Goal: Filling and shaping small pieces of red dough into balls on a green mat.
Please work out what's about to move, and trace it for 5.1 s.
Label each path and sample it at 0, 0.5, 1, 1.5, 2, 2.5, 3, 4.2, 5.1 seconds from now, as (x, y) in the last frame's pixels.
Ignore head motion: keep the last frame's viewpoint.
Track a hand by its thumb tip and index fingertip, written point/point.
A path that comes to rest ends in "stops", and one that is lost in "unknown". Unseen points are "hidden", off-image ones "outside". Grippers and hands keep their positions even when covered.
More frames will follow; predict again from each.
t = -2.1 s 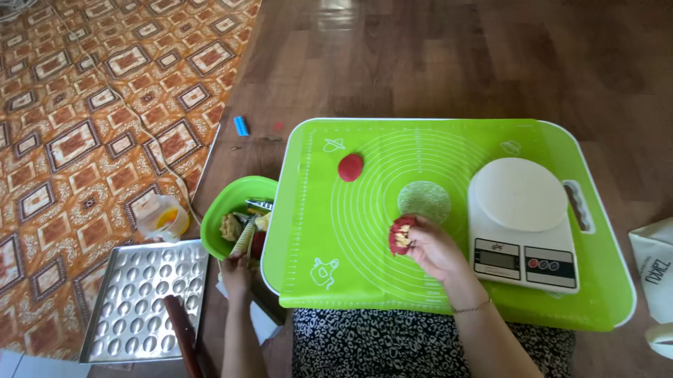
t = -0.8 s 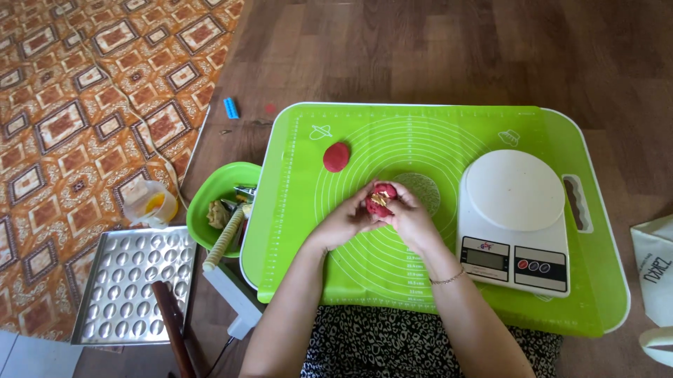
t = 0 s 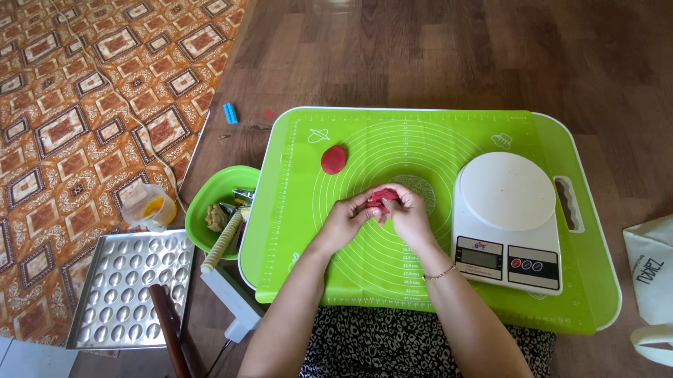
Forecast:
red dough piece with filling: (382, 200) (362, 196) (386, 195) (389, 188) (383, 198) (375, 193) (378, 201) (380, 199) (381, 191)
left hand: (380, 211)/(381, 186) (360, 194)/(368, 176) (376, 227)/(359, 174) (379, 209)/(383, 188) (382, 215)/(374, 181) (380, 217)/(371, 176) (386, 227)/(383, 180) (371, 199)/(370, 171) (374, 205)/(375, 195)
right hand: (385, 200)/(377, 191) (370, 217)/(365, 183) (384, 196)/(382, 186) (372, 202)/(378, 182) (389, 197)/(381, 185) (384, 206)/(378, 193) (378, 201)/(372, 190) (382, 196)/(376, 194) (379, 196)/(369, 176)

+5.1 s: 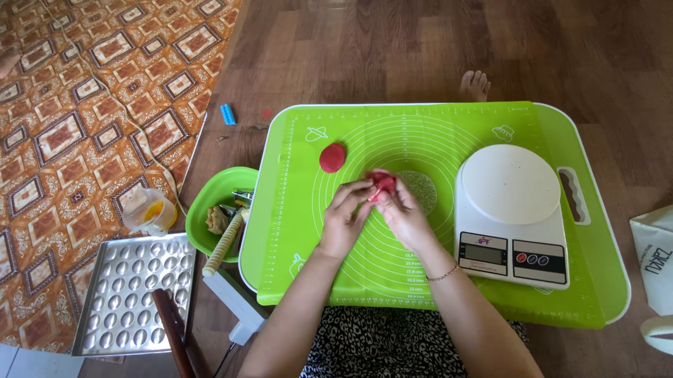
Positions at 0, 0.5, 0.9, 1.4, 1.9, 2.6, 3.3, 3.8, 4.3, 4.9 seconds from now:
red dough piece with filling: (382, 186) (386, 190) (367, 191) (374, 191) (372, 190) (379, 196) (387, 198) (378, 197) (370, 197) (365, 202)
left hand: (374, 200)/(376, 191) (387, 207)/(369, 173) (367, 195)/(370, 179) (373, 202)/(377, 179) (369, 195)/(375, 177) (376, 216)/(379, 183) (378, 214)/(383, 182) (382, 206)/(379, 177) (381, 205)/(372, 172) (361, 200)/(375, 185)
right hand: (379, 192)/(369, 171) (391, 189)/(383, 177) (381, 197)/(369, 171) (377, 200)/(377, 176) (379, 194)/(368, 175) (376, 194)/(376, 185) (390, 201)/(383, 187) (382, 207)/(374, 183) (375, 207)/(368, 177) (364, 218)/(362, 182)

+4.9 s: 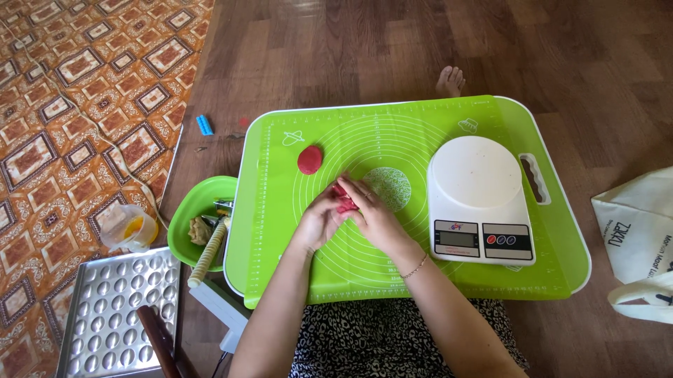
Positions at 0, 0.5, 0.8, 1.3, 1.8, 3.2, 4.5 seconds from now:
left hand: (340, 199)/(353, 183) (340, 196)/(345, 175) (345, 197)/(350, 185) (337, 196)/(341, 176) (337, 195)/(359, 178) stops
right hand: (345, 217)/(340, 181) (355, 200)/(343, 191) (354, 202)/(348, 190) (350, 205)/(338, 186) (351, 219)/(357, 174) (342, 228)/(340, 180) (355, 202)/(351, 187)

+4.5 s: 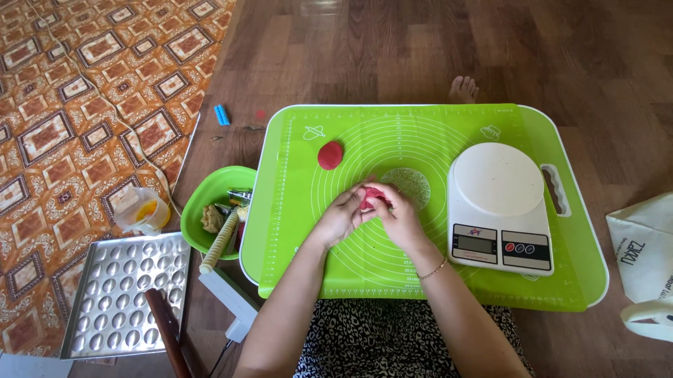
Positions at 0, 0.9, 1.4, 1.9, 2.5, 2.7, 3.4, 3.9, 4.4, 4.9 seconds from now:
left hand: (362, 190)/(376, 182) (368, 192)/(385, 184) (373, 199)/(374, 175) (363, 195)/(372, 190) (364, 191)/(381, 197) (360, 187)/(382, 190) (357, 183)/(376, 196) (362, 190)/(380, 199) (365, 203)/(379, 183) (363, 182)/(389, 207)
right hand: (372, 200)/(369, 185) (377, 203)/(376, 184) (371, 199)/(369, 174) (373, 192)/(369, 161) (372, 197)/(369, 187) (375, 196)/(365, 186) (368, 216)/(362, 185) (372, 206)/(366, 191) (377, 201)/(365, 173) (374, 215)/(381, 174)

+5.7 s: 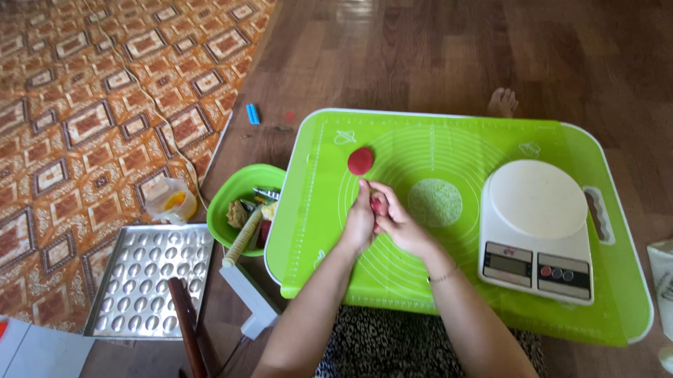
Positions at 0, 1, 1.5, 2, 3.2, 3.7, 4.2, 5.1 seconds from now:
red dough piece with filling: (377, 206) (385, 207) (386, 198) (388, 203) (393, 208) (379, 208) stops
left hand: (359, 181)/(384, 212) (373, 184)/(385, 170) (379, 207)/(376, 174) (381, 203)/(378, 169) (383, 199)/(391, 170) (373, 200)/(385, 161) (365, 182)/(390, 175) (378, 188)/(379, 213)
right hand: (375, 218)/(370, 181) (382, 208)/(380, 200) (385, 210)/(394, 179) (393, 212)/(390, 179) (405, 200)/(398, 172) (394, 204)/(388, 169) (374, 225)/(377, 203) (394, 212)/(390, 184)

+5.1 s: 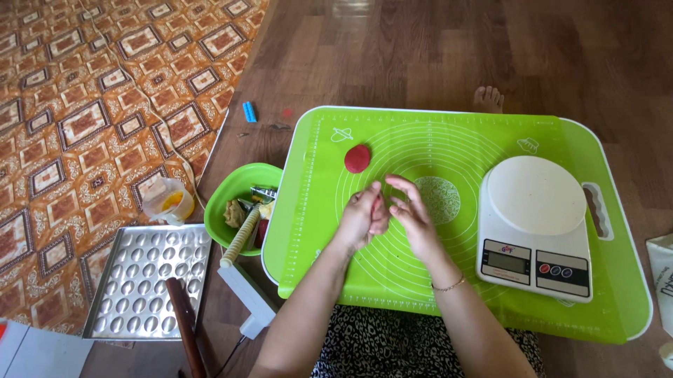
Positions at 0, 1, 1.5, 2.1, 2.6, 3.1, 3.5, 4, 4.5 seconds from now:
red dough piece with filling: (376, 209) (427, 199) (417, 192) (435, 204) (404, 200) stops
clear plastic measuring cup with brush: (168, 202) (168, 202) (168, 202) (185, 195) (181, 196) (282, 183) (362, 190) (379, 185) (382, 184)
left hand: (375, 184)/(376, 208) (199, 204)/(201, 200) (189, 223)/(188, 221) (192, 202)/(198, 202) (159, 216)/(174, 226) (241, 173)/(233, 187) (325, 168)/(309, 198) (344, 168)/(324, 197) (352, 162)/(329, 189)
right hand: (391, 208)/(387, 180) (434, 188)/(427, 182) (421, 201)/(412, 181) (436, 201)/(427, 192) (410, 209)/(401, 191) (403, 193)/(409, 181) (408, 200)/(408, 189) (411, 202)/(409, 193) (424, 189)/(410, 186)

